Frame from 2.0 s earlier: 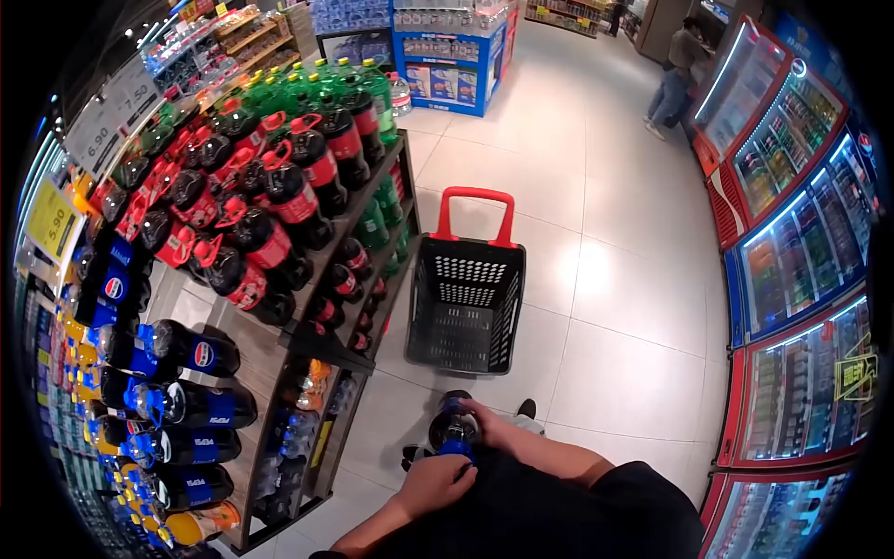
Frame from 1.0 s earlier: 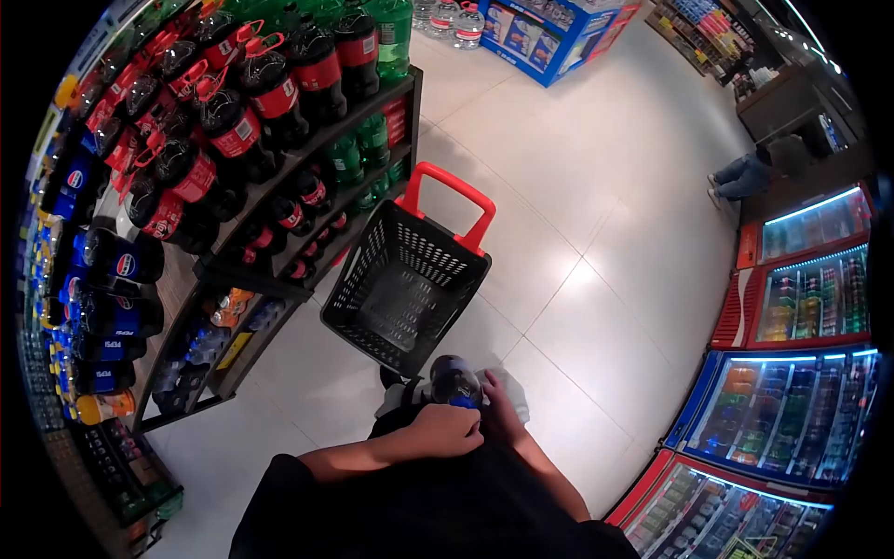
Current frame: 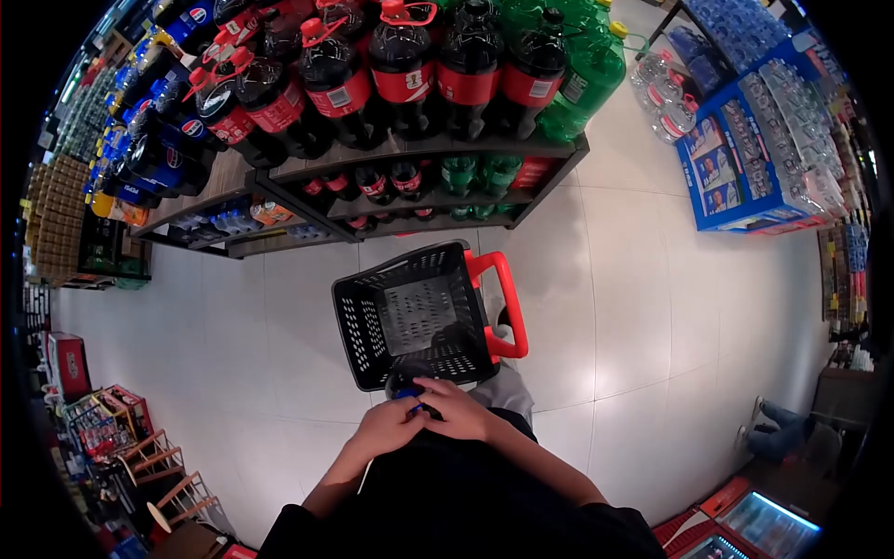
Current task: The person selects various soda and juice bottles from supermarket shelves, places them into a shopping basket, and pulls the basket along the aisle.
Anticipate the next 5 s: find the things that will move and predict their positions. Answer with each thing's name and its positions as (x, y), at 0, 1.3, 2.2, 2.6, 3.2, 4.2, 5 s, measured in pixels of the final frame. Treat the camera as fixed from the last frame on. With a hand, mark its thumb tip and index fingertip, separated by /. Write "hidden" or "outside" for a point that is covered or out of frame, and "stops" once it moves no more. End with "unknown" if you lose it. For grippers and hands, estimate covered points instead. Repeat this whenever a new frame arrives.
Pepsi bottle with blue cap: (409, 387) (438, 288) stops
green Sprite bottle with yellow cap: (587, 84) (587, 84) (587, 84) (587, 84) (587, 84) (592, 79) (606, 97)
left hand: (424, 415)/(418, 412) (452, 275)/(445, 283) (392, 411)/(393, 418) (405, 390)/(409, 399) (475, 430)/(470, 428) (655, 25)/(639, 1) (651, 45)/(646, 42)
right hand: (424, 422)/(418, 401) (501, 294)/(496, 283) (495, 303)/(482, 293) (499, 294)/(494, 281) (631, 391)/(629, 392) (649, 292)/(649, 297) (621, 154)/(620, 157)

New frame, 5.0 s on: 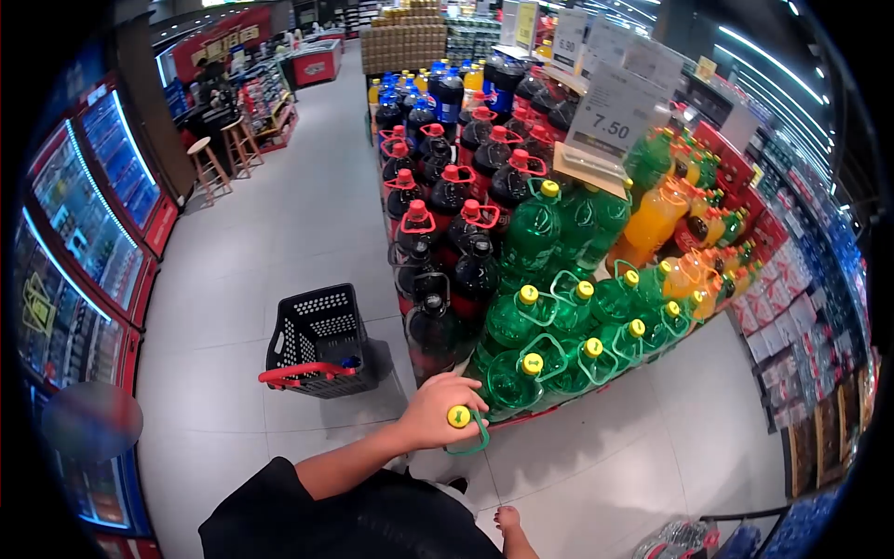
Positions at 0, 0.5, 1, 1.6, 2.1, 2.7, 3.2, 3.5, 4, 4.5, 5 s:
green Sprite bottle with yellow cap: (458, 426) (447, 519) (311, 514) (241, 453) (213, 394) (190, 348) (214, 330) (228, 335) (235, 316) (259, 292) (298, 346)
left hand: (477, 425)/(473, 415) (444, 532)/(441, 530) (266, 541)/(262, 538) (171, 444)/(168, 440) (154, 357)/(152, 353) (135, 319)/(138, 298) (149, 298)/(154, 289) (167, 286)/(173, 285) (199, 237)/(205, 236) (227, 279)/(230, 274) (269, 324)/(272, 324)
right hand: (493, 509)/(491, 510) (475, 486)/(468, 485) (326, 477)/(327, 478) (226, 442)/(236, 444) (203, 390)/(214, 395) (196, 332)/(200, 340) (224, 315)/(228, 324) (247, 321)/(250, 331) (263, 324)/(262, 331) (255, 309)/(264, 311) (268, 326)/(276, 329)

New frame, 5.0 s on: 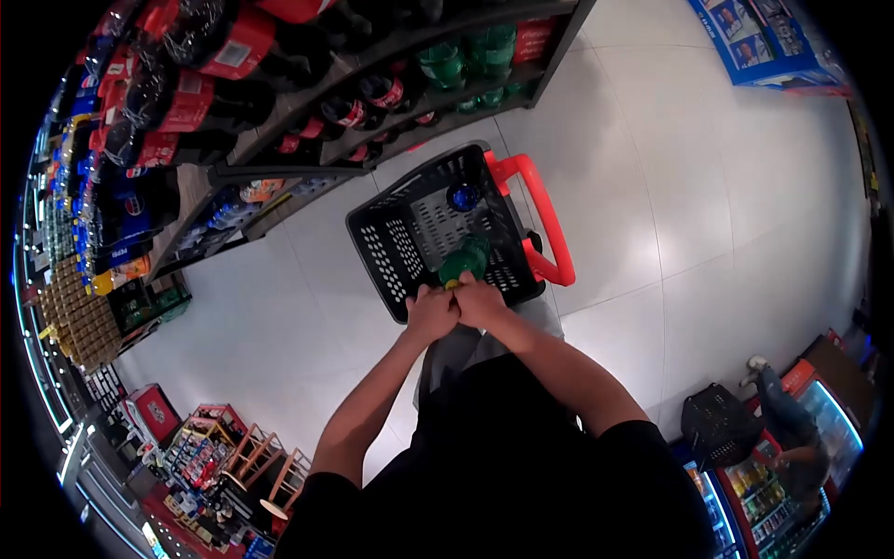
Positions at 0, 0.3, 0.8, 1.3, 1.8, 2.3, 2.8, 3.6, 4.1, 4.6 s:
green Sprite bottle with yellow cap: (464, 263) (478, 255) (470, 246) (470, 223) (473, 220) (475, 228) stops
left hand: (455, 307)/(452, 302) (479, 285)/(476, 278) (466, 264)/(467, 262) (470, 242)/(468, 239) (468, 242)/(470, 236) (375, 325)/(376, 320) (364, 375)/(367, 376) (575, 353)/(571, 345) (526, 364)/(522, 359) (577, 303)/(570, 301)
right hand: (458, 309)/(458, 294) (480, 289)/(482, 280) (472, 268)/(475, 259) (469, 238)/(473, 231) (475, 243)/(478, 234) (460, 298)/(461, 292) (460, 322)/(463, 314) (633, 427)/(630, 426) (655, 380)/(653, 376) (682, 231)/(677, 227)

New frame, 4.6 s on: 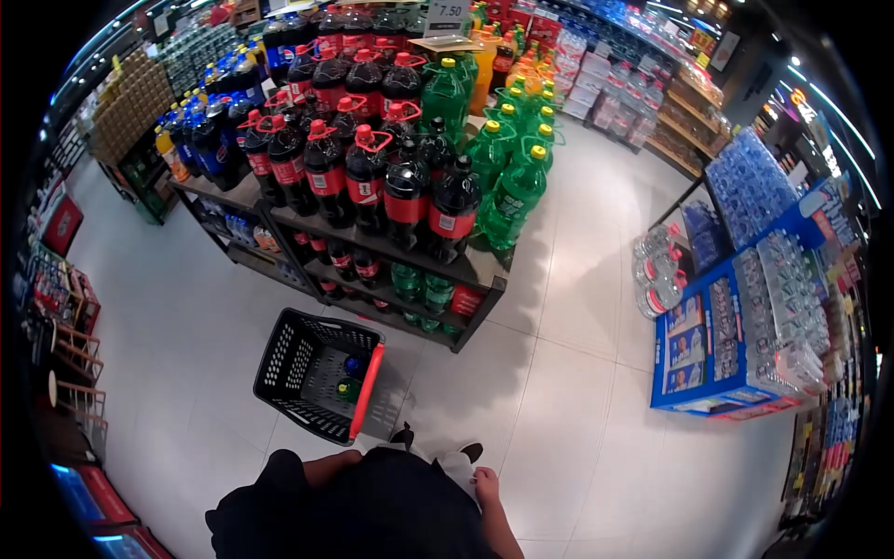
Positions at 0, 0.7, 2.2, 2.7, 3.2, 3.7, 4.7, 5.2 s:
Coca-Cola bottle with red cap: (366, 182) (366, 182) (322, 254) (477, 371) (508, 430) (482, 475) (329, 496) (278, 481)
left hand: (364, 466)/(361, 464) (358, 211)/(352, 193) (349, 184)/(331, 180) (535, 310)/(519, 302) (578, 473)/(568, 465) outside outside (169, 532)/(161, 521)
right hand: (475, 472)/(475, 469) (560, 446)/(558, 447) (534, 342)/(532, 347) (501, 338)/(498, 339) (480, 454)/(480, 454) (464, 512)/(461, 500) (289, 497)/(299, 488) (234, 468)/(253, 463)

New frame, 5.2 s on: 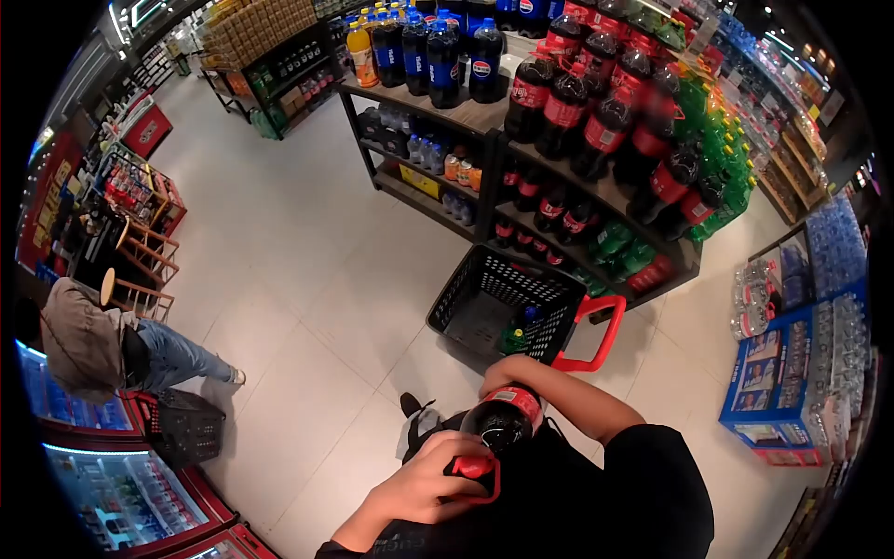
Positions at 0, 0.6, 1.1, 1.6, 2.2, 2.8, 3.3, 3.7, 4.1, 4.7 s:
Coca-Cola bottle with red cap: (503, 418) (469, 432) (527, 372) (551, 339) (517, 341) (506, 342) (496, 340) (489, 338) (491, 318) (496, 310)
left hand: (474, 504)/(481, 491) (413, 439)/(413, 432) (565, 369)/(561, 378) (553, 341)/(547, 345) (515, 350)/(516, 351) (498, 355)/(506, 346) (495, 345)/(495, 336) (486, 337)/(478, 333) (497, 322)/(493, 318) (517, 295)/(516, 290)
right hand: (485, 402)/(495, 396) (499, 419)/(510, 421) (533, 357)/(533, 350) (540, 345)/(546, 335) (511, 357)/(512, 353) (500, 358)/(503, 359) (492, 346)/(493, 345) (481, 337)/(482, 338) (500, 333)/(497, 330) (502, 343)/(500, 343)

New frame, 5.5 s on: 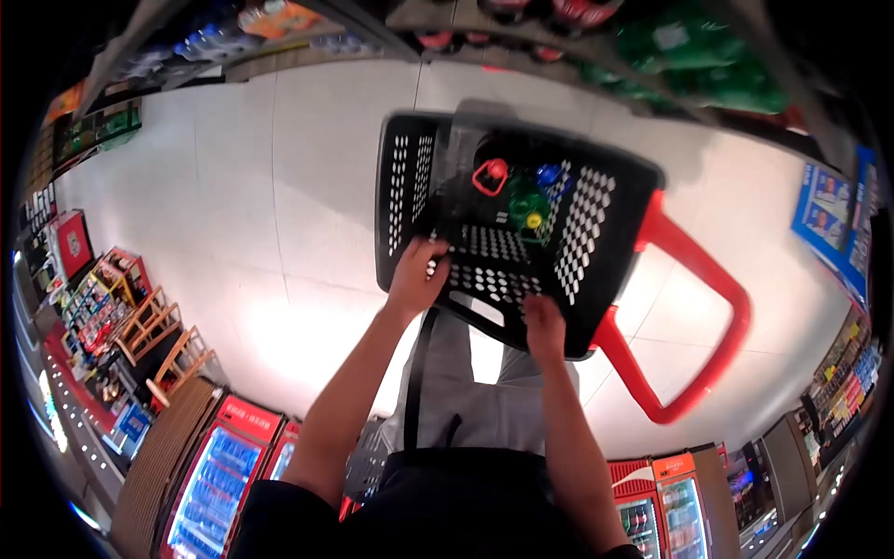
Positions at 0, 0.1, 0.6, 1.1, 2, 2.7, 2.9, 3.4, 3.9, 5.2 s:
black shopping basket with red handle: (514, 224) (514, 224) (514, 224) (514, 224) (538, 257) (549, 267) (549, 260) (542, 265) (501, 269) (286, 188)
left hand: (442, 263)/(443, 248) (402, 308)/(403, 300) (367, 352)/(370, 340) (620, 371)/(616, 357) (738, 367)/(714, 357) (758, 378)/(728, 383) (748, 385)/(720, 388) (721, 391)/(709, 387) (696, 431)/(682, 423) (549, 420)/(549, 417)
right hand: (528, 307)/(528, 302) (529, 339)/(529, 333) (581, 415)/(580, 409) (641, 422)/(638, 417) (684, 425)/(677, 419) (791, 221)/(785, 219) (791, 238)/(781, 235) (817, 206)/(812, 200) (754, 281)/(742, 234) (344, 307)/(307, 298)

